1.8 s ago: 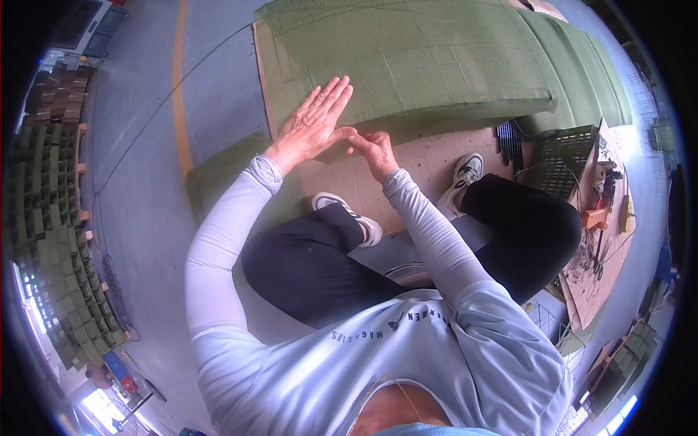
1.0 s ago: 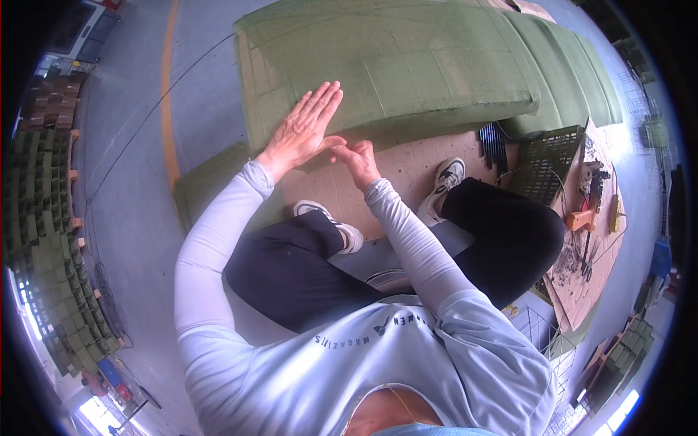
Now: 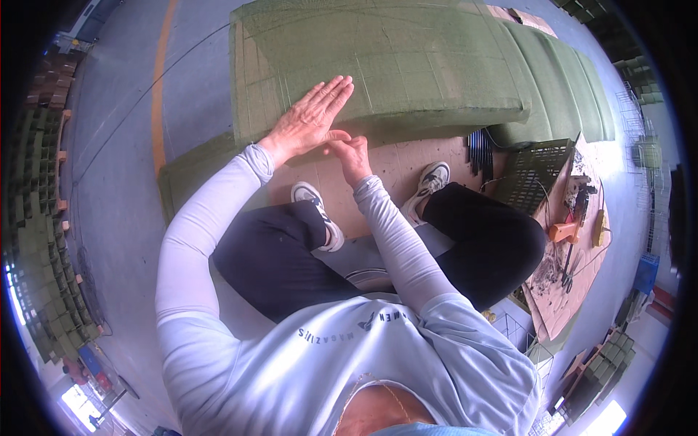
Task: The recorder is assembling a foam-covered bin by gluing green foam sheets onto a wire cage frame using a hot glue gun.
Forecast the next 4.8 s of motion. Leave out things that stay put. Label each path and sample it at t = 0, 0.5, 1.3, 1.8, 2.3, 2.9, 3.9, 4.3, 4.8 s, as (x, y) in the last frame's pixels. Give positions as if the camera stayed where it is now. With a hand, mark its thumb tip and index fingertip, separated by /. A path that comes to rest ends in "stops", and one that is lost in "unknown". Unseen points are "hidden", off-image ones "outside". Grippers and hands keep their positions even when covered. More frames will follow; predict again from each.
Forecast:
right hand: (329, 142)/(323, 148) (340, 134)/(336, 137) (359, 131)/(357, 131) (360, 135)/(354, 138) (377, 126)/(372, 132) (376, 124)/(367, 130) (380, 122)/(373, 119) (376, 125)/(371, 131) (395, 121)/(392, 129)

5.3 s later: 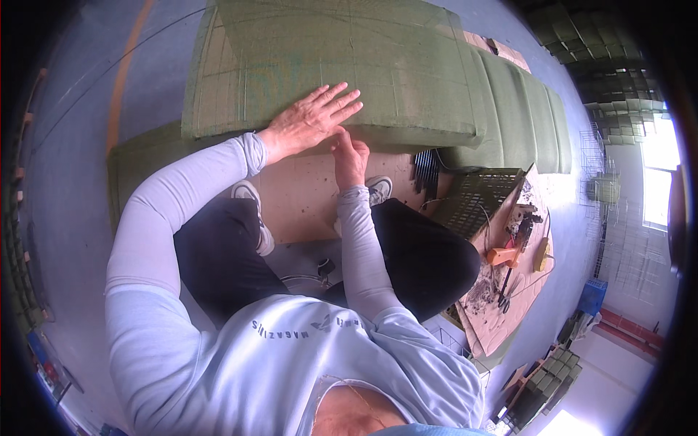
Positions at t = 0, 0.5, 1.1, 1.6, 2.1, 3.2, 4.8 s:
left hand: (342, 134)/(360, 101) (356, 134)/(371, 96) (355, 136)/(372, 102) (357, 136)/(372, 102) (357, 131)/(374, 99) (348, 123)/(356, 91) (310, 128)/(314, 91)
right hand: (344, 130)/(335, 137) (356, 130)/(350, 134) (364, 129)/(364, 128) (371, 129)/(372, 127) (369, 126)/(369, 124) (349, 131)/(358, 87) (337, 131)/(348, 94)

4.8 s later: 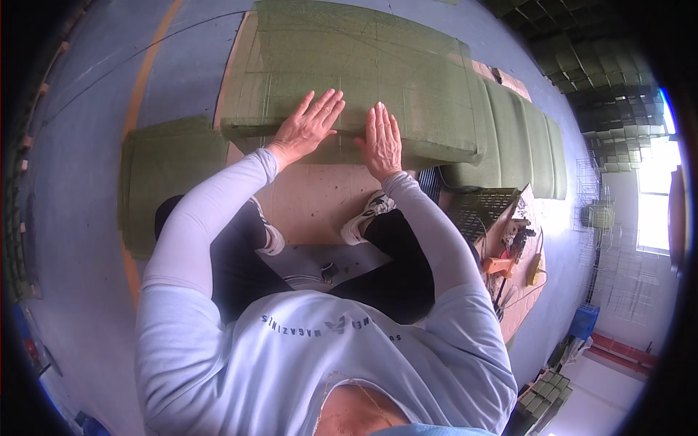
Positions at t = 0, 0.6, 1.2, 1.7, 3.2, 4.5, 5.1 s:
wire cage bin covered in green foam: (354, 85) (353, 88) (346, 88) (353, 89) (371, 88) (352, 86) (352, 80)
left hand: (334, 135)/(342, 101) (313, 132)/(317, 94) (297, 134)/(300, 93) (274, 128)/(280, 95) (349, 132)/(350, 92) (334, 135)/(337, 100) (305, 133)/(302, 96)
right hand: (356, 140)/(370, 108) (318, 131)/(325, 95) (321, 131)/(335, 99) (279, 126)/(297, 92) (359, 133)/(368, 97) (348, 132)/(368, 97) (336, 136)/(346, 97)

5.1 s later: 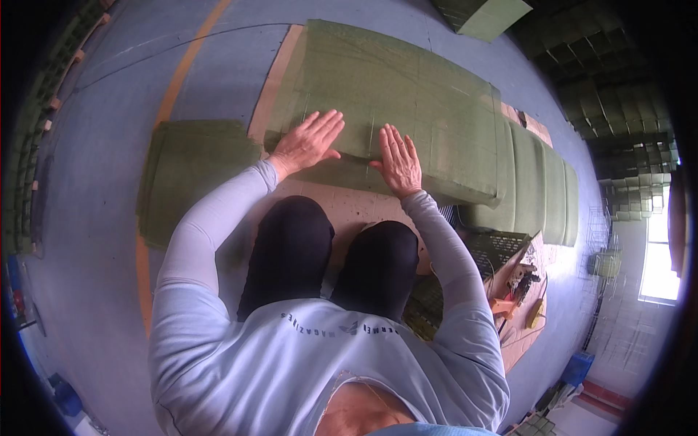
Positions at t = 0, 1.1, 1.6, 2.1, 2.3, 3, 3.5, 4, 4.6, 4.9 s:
wire cage bin covered in green foam: (390, 114) (392, 117) (393, 115) (395, 110) (400, 117) (398, 119) (403, 117) (404, 116) (410, 122) (415, 126)
left hand: (339, 158)/(342, 122) (343, 158)/(345, 120) (309, 147)/(311, 111) (365, 162)/(368, 127) (361, 160)/(367, 129) (304, 151)/(316, 120) (382, 172)/(388, 131) (346, 158)/(353, 122) (346, 163)/(350, 120) (389, 172)/(404, 140)
right hand: (367, 165)/(382, 130) (364, 166)/(380, 128) (404, 167)/(421, 141) (364, 162)/(377, 131) (366, 162)/(379, 132) (422, 178)/(438, 154) (383, 165)/(398, 133) (413, 175)/(433, 145) (426, 183)/(449, 156) (426, 177)/(451, 149)

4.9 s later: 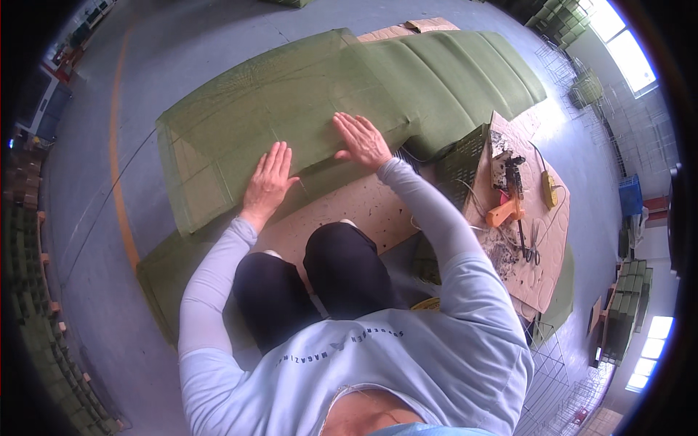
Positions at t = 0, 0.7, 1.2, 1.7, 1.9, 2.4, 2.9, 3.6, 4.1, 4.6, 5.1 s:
wire cage bin covered in green foam: (286, 129) (283, 127) (281, 134) (286, 137) (285, 133) (283, 131) (257, 133) (249, 137) (244, 140) (242, 139) (249, 141)
left hand: (297, 182)/(286, 148) (278, 186)/(271, 157) (252, 200)/(237, 172) (243, 202)/(226, 177) (240, 203)/(225, 178) (240, 203)/(224, 178) (180, 238)/(170, 215) (165, 251)/(153, 231) (179, 241)/(162, 220) (184, 238)/(165, 218) (208, 221)/(190, 200)
right hand: (333, 159)/(334, 117) (372, 126)/(392, 96) (392, 118)/(404, 97) (404, 124)/(410, 112) (404, 124)/(409, 115) (404, 116)/(402, 118) (325, 102)/(333, 111) (250, 115)/(264, 126) (335, 154)/(346, 126) (336, 111)/(339, 103) (382, 96)/(384, 95)

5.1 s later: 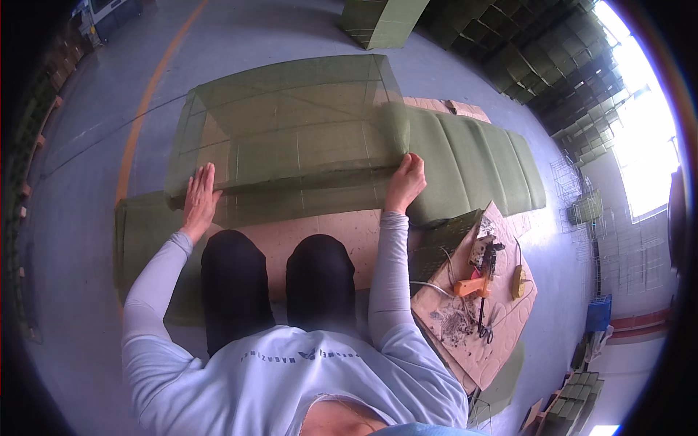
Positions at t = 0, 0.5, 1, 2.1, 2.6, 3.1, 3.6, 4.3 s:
wire cage bin covered in green foam: (289, 142) (309, 147) (307, 147) (304, 148) (291, 104) (261, 97) (253, 101) (250, 112)
left hand: (216, 192)/(211, 164) (254, 194)/(247, 166) (218, 186)/(201, 164) (208, 161)/(194, 162) (272, 3)/(264, 9) (320, 45)/(302, 48) (324, 96)/(314, 104) (329, 122)/(321, 129)
right hand: (409, 154)/(410, 154) (417, 172)/(417, 173) (419, 173)/(419, 179) (423, 169)/(419, 174) (412, 171)/(403, 169) (334, 198)/(323, 192) (324, 210)/(314, 206) (301, 231)/(307, 229)

